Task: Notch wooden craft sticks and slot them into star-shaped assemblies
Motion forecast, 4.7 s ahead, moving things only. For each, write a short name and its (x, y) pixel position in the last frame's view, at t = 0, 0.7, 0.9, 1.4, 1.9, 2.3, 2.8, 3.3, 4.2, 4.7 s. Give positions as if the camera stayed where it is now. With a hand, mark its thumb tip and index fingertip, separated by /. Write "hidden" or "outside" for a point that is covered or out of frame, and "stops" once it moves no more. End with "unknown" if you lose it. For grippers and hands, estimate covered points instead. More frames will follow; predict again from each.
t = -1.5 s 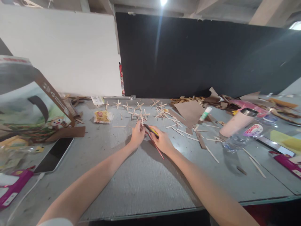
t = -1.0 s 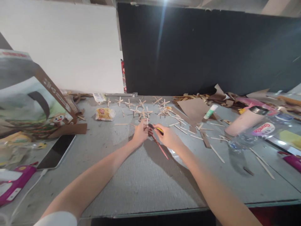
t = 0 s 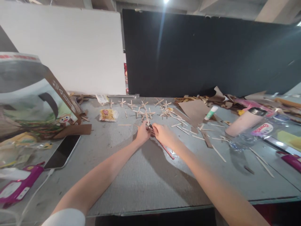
yellow and black utility knife: (152, 128) (155, 127) (154, 127) (154, 126) (152, 127) (151, 129) (150, 129) (151, 128) (159, 131) (162, 130)
right hand: (154, 129)/(151, 132) (154, 127)/(153, 131) (154, 128)/(153, 131) (154, 126)/(153, 130) (154, 125)/(152, 130) (154, 131)/(150, 131) (153, 131)/(149, 131) (154, 129)/(150, 130) (159, 132)/(154, 128) (161, 133)/(156, 126)

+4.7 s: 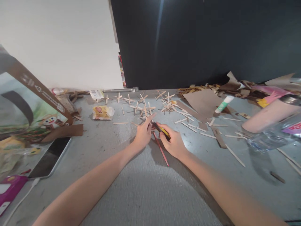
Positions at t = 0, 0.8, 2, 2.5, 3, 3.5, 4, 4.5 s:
yellow and black utility knife: (162, 130) (161, 131) (160, 129) (159, 127) (163, 128) (167, 129) (169, 130) (164, 126)
flat wooden craft stick: (150, 124) (149, 121) (153, 117) (152, 115) hidden hidden hidden (146, 117)
left hand: (152, 125)/(156, 116) (153, 125)/(151, 114) (153, 124)/(154, 115) (152, 124)/(153, 114) (147, 130)/(155, 114) (148, 130)/(156, 115) (147, 127)/(151, 116) (148, 119)/(147, 118)

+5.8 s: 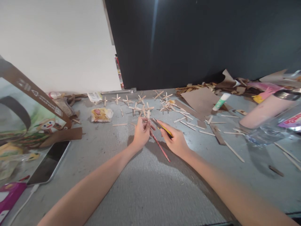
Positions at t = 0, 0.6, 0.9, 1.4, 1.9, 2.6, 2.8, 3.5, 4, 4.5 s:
yellow and black utility knife: (163, 129) (170, 122) (170, 122) (168, 124) (168, 123) (170, 122) (170, 122) (174, 121) (170, 122) (170, 125)
flat wooden craft stick: (148, 117) (161, 125) stops
left hand: (152, 120)/(148, 122) (162, 127)/(159, 132) (163, 128)/(159, 133) (163, 127)/(159, 133) (164, 127)/(159, 133) (161, 128)/(160, 132) (159, 127)/(158, 130) (161, 128)/(156, 135) (159, 129)/(156, 135) (162, 128)/(156, 135)
right hand: (162, 130)/(156, 121) (161, 126)/(160, 127) (161, 125)/(161, 129) (163, 126)/(166, 132) (163, 126)/(165, 130) (164, 126)/(165, 130) (164, 126)/(165, 129) (163, 125)/(163, 127) (161, 126)/(163, 128) (162, 127)/(163, 131)

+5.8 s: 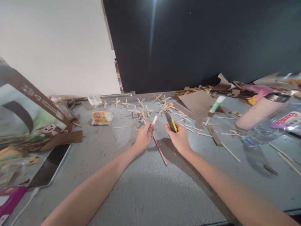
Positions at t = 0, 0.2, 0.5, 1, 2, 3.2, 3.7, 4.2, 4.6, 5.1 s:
yellow and black utility knife: (171, 122) (169, 123) (168, 125) (167, 125) (168, 126) (170, 123) (168, 126) stops
flat wooden craft stick: (154, 121) (158, 122) (160, 125) (161, 127) (160, 129) (153, 121) (156, 123) (160, 128) stops
left hand: (153, 126)/(153, 132) (155, 127)/(155, 133) (156, 130)/(156, 136) (158, 131)/(156, 137) (158, 130)/(154, 137) (156, 124)/(151, 132) (156, 128)/(155, 135) (159, 131)/(156, 138) (159, 132)/(157, 138) (159, 133)/(159, 139)

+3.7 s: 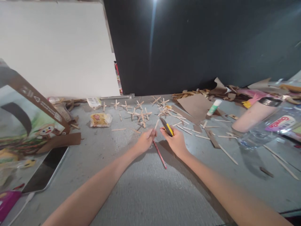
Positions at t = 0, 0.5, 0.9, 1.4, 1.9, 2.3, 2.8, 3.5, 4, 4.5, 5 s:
yellow and black utility knife: (167, 128) (167, 129) (166, 130) (167, 129) (167, 128) (165, 129) (166, 128) (165, 131) (159, 126) stops
flat wooden craft stick: (156, 125) (159, 130) (159, 131) (160, 131) (157, 126) (158, 132) (157, 133) (157, 132) (154, 130) (154, 130) (149, 122)
left hand: (156, 130)/(154, 137) (159, 133)/(156, 140) (159, 134)/(157, 141) (159, 135)/(158, 141) (156, 133)/(156, 139) (159, 134)/(156, 142) (159, 135)/(155, 142) (158, 133)/(154, 141) (154, 132)/(153, 138) (154, 132)/(154, 139) (151, 123)/(149, 133)
right hand: (161, 130)/(162, 132) (161, 130)/(162, 134) (162, 131)/(163, 135) (162, 132)/(163, 135) (161, 130)/(162, 133) (159, 131)/(163, 127) (159, 129)/(162, 135) (158, 131)/(160, 131) (155, 127)/(155, 128) (155, 127)/(155, 130) (155, 128)/(155, 131)

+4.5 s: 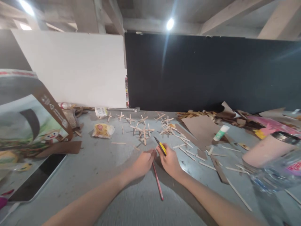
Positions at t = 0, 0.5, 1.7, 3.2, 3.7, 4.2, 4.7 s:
yellow and black utility knife: (161, 148) (161, 148) (157, 154) stops
flat wooden craft stick: (156, 150) (152, 141) (147, 139) stops
left hand: (156, 152)/(154, 160) (153, 143)/(150, 152) (147, 143)/(149, 140) (149, 143)/(150, 141) (150, 141)/(148, 146) (149, 140)/(147, 148) (149, 140)/(149, 149)
right hand: (157, 147)/(157, 150) (156, 148)/(156, 151) (154, 152)/(153, 155) stops

